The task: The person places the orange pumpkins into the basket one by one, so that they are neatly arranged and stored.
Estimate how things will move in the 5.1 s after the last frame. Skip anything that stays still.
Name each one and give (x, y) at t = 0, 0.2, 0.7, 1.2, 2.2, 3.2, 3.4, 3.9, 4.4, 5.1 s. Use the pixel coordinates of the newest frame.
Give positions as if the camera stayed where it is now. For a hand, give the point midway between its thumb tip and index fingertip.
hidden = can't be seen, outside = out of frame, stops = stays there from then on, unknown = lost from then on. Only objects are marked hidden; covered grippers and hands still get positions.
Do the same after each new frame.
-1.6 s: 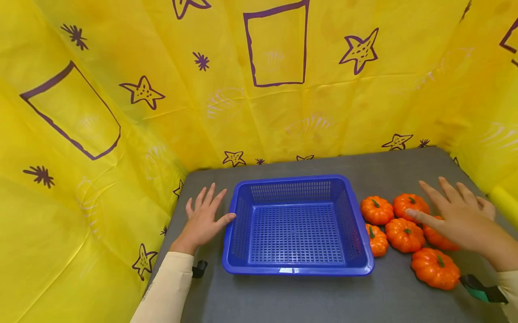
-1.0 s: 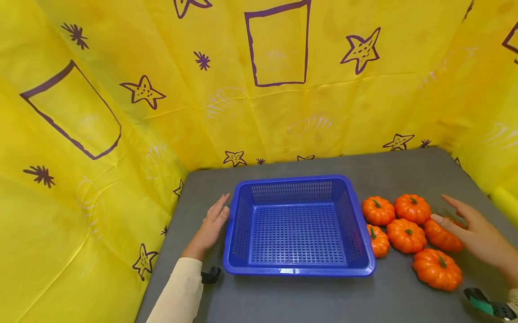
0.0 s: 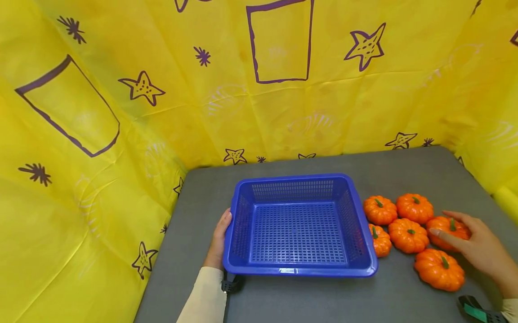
small orange pumpkin: (448, 233) (448, 231) (453, 218) (431, 209) (384, 210) (351, 206) (344, 206) (326, 204) (308, 208) (287, 206)
right hand: (441, 221) (441, 220) (447, 208) (427, 200) (380, 205) (343, 203) (335, 204) (317, 203) (299, 207) (276, 206)

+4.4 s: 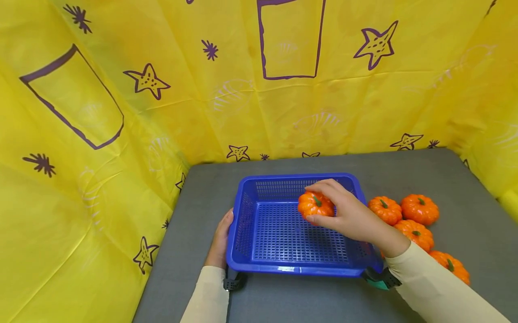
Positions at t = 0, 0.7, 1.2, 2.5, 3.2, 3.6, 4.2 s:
small orange pumpkin: (315, 206) (294, 205) (280, 204) (266, 204) stops
right hand: (305, 205) (282, 204) (267, 205) (255, 202) (258, 207) stops

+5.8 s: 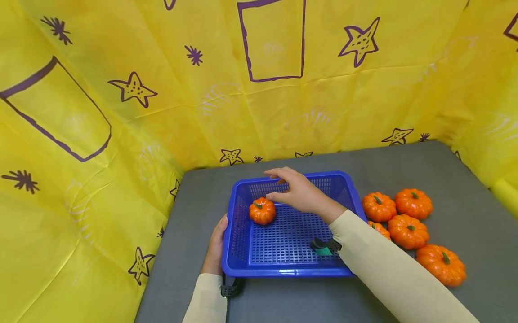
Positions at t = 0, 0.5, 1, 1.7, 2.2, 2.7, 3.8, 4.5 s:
right hand: (263, 185) (275, 183) (289, 179) (316, 178) (342, 177) (369, 177) (421, 207) (428, 240)

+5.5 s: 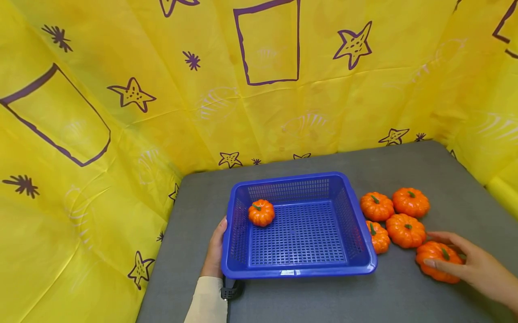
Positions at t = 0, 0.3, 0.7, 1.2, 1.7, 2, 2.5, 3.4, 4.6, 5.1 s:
small orange pumpkin: (439, 262) (442, 261) (441, 256) (439, 251) (431, 241) (425, 238) (416, 235) (396, 228) (339, 220) (321, 222)
right hand: (429, 250) (433, 251) (433, 248) (432, 244) (427, 236) (423, 233) (415, 231) (397, 227) (338, 223) (320, 226)

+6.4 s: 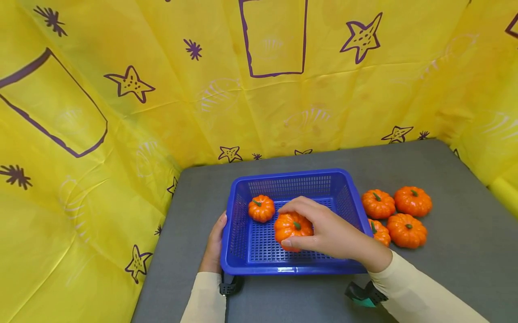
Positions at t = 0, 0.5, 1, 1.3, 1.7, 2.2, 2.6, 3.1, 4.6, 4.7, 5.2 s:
small orange pumpkin: (293, 231) (276, 240) (261, 244) (257, 244) (258, 248) stops
right hand: (277, 232) (259, 241) (245, 244) (243, 246) (242, 248) (245, 248) (250, 250) (251, 252) (254, 219) (256, 218) (269, 214)

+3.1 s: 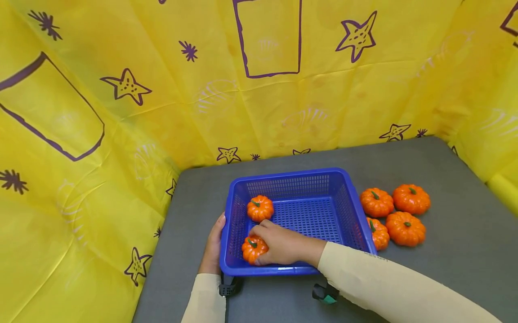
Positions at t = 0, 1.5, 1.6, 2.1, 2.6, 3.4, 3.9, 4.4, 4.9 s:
right hand: (249, 253) (251, 219) (254, 218) (267, 215) (283, 210) (321, 198) (349, 191) (376, 190) (400, 198)

